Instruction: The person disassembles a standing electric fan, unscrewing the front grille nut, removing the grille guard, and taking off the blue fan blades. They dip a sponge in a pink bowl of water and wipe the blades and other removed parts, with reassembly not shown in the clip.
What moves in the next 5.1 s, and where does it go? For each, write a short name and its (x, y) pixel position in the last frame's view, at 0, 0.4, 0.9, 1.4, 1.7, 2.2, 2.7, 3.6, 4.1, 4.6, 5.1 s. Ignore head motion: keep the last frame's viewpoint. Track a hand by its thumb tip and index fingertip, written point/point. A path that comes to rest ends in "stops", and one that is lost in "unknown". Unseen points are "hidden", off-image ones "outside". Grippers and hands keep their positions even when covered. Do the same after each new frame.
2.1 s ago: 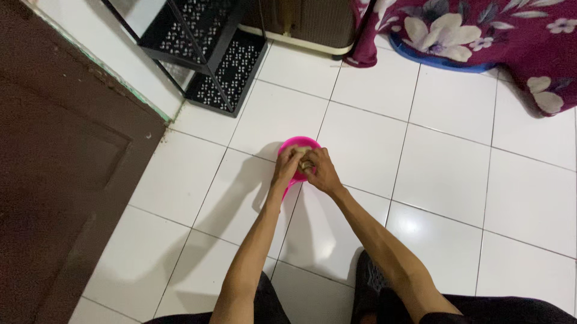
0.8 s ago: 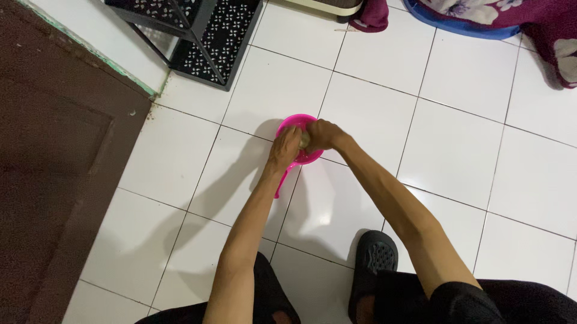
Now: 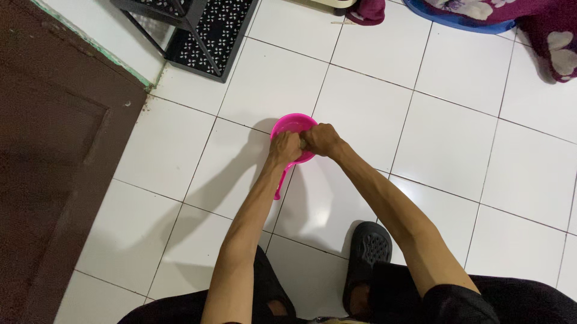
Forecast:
left hand: (298, 145)/(299, 144) (302, 136)/(303, 125) (298, 126)/(298, 125) (291, 142)/(292, 141) (295, 144)/(294, 142) (297, 139)/(299, 125) (302, 129)/(303, 119) (297, 142)/(295, 143) (299, 135)/(300, 125) (297, 129)/(300, 123) (292, 142)/(292, 140)
right hand: (298, 144)/(303, 140) (294, 149)/(298, 129) (296, 152)/(301, 141) (291, 144)/(297, 134) (294, 138)/(298, 131) (295, 154)/(300, 135) (299, 150)/(300, 144) (294, 135)/(296, 128) (300, 144)/(302, 123) (295, 147)/(296, 139) (294, 138)/(292, 127)

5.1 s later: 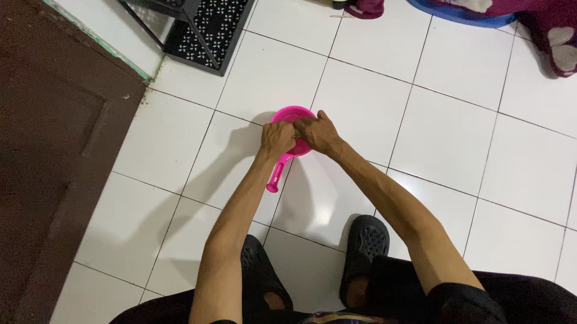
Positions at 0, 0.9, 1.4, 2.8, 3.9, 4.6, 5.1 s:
beige cleaning cloth: (297, 132) (298, 128) (301, 118) (310, 106) (301, 103) (327, 51) hidden
left hand: (291, 136)/(290, 135) (303, 136)/(302, 116) (302, 124)/(301, 107) (312, 117)/(295, 96) (287, 92)/(293, 87) (317, 21)/(315, 24) unknown
right hand: (293, 132)/(290, 122) (298, 134)/(294, 117) (297, 124)/(299, 114) (308, 92)/(308, 88) (313, 89)/(310, 84) (338, 24)/(340, 25) unknown

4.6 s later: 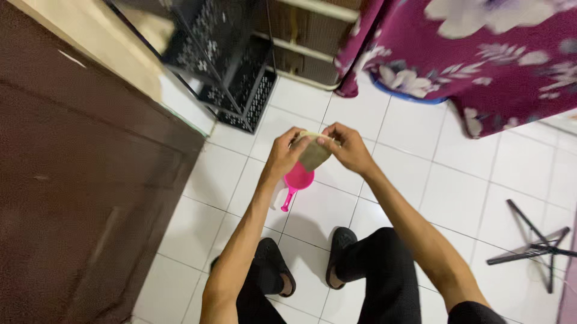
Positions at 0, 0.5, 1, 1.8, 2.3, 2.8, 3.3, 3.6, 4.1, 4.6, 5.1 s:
beige cleaning cloth: (314, 150) (391, 136) (575, 98) outside outside outside outside outside outside outside outside
left hand: (309, 139)/(309, 136) (371, 137)/(364, 130) (534, 98)/(507, 87) outside outside outside outside outside outside outside outside
right hand: (318, 140)/(320, 137) (415, 106)/(412, 100) outside outside outside outside outside outside outside outside outside

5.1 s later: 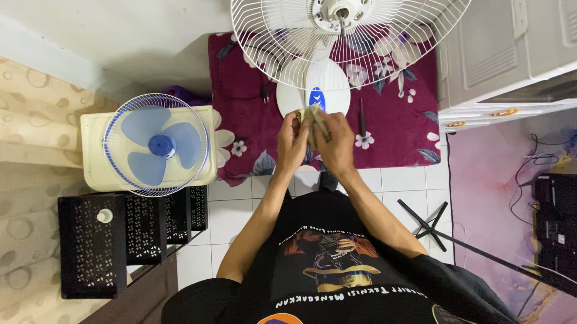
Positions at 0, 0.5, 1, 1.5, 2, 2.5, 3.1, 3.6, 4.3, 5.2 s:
beige cleaning cloth: (315, 124) (312, 130) (298, 141) (264, 146) (258, 145) stops
blue three-blade fan propeller: (160, 145) (160, 145) (160, 145) (160, 145) (160, 145) (160, 145) (160, 145) (159, 144) (153, 119) (205, 151)
left hand: (306, 121)/(307, 114) (303, 122)/(307, 115) (298, 141)/(285, 119) (258, 146)/(253, 138) (249, 140)/(243, 131) (212, 169)/(208, 166) (167, 185)/(160, 181) (165, 168)/(167, 162) (165, 151)/(142, 149) (220, 156)/(205, 157)
right hand: (318, 125)/(320, 109) (320, 135)/(313, 121) (300, 133)/(304, 125) (266, 145)/(259, 141) (251, 141)/(247, 138) (225, 158)/(220, 152) (191, 162)/(183, 155) (184, 128)/(170, 110) (194, 129)/(190, 121) (259, 154)/(260, 149)

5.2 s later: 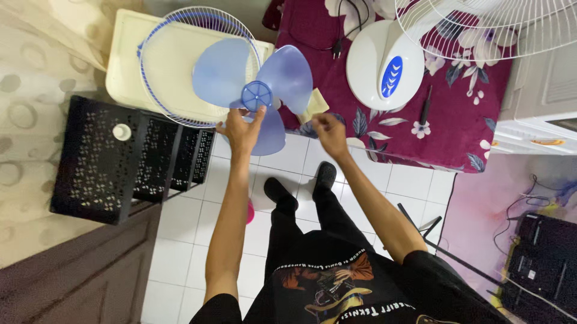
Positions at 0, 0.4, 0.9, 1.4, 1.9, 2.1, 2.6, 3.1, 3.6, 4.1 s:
beige cleaning cloth: (313, 105) (311, 108) (362, 73) (367, 67) (371, 78) (389, 67) (323, 73) (339, 71) (332, 88) (401, 60)
blue three-blade fan propeller: (256, 95) (264, 100) (290, 89) (285, 83) (290, 91) (290, 94) (295, 105) (298, 100) (294, 91) (294, 89)
left hand: (269, 106)/(248, 103) (281, 110)/(254, 106) (300, 110)/(268, 84) (313, 107)/(277, 62) (304, 107)/(291, 61) (304, 106)/(291, 65) (305, 123)/(294, 79) (313, 113)/(297, 71) (312, 97)/(286, 62) (310, 99)/(285, 60)
right hand: (309, 116)/(310, 111) (311, 96)/(321, 79) (368, 69)/(368, 62) (354, 75)/(370, 64) (358, 85)/(369, 71) (385, 74)/(398, 58) (335, 93)/(316, 78) (331, 98)/(326, 74) (336, 105)/(367, 81) (393, 70)/(403, 56)

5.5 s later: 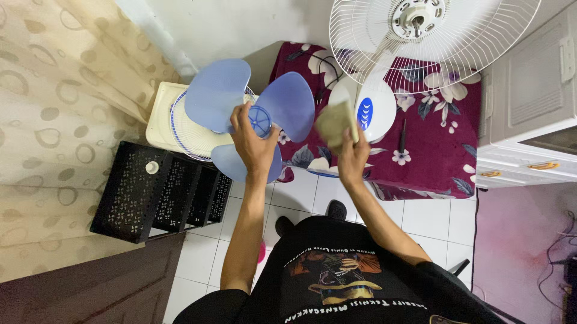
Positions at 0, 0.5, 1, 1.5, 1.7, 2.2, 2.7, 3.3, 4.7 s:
beige cleaning cloth: (336, 124) (314, 135) (313, 111) (327, 105) (316, 116) (345, 109) (335, 139) (325, 130) (343, 125)
blue three-blade fan propeller: (257, 121) (260, 123) (291, 127) (295, 138) (286, 138) (284, 137) (255, 119) (291, 128) (313, 125)
left hand: (276, 126)/(250, 101) (279, 127)/(251, 105) (307, 140)/(289, 107) (305, 153)/(296, 120) (298, 152)/(292, 120) (299, 145)/(280, 118) (274, 123)/(248, 100) (307, 134)/(288, 107) (327, 140)/(318, 104)
right hand: (344, 134)/(347, 119) (320, 151)/(316, 127) (312, 138)/(304, 118) (329, 134)/(316, 110) (327, 139)/(309, 119) (343, 125)/(351, 100) (346, 145)/(342, 133) (326, 160)/(316, 137) (336, 149)/(335, 126)

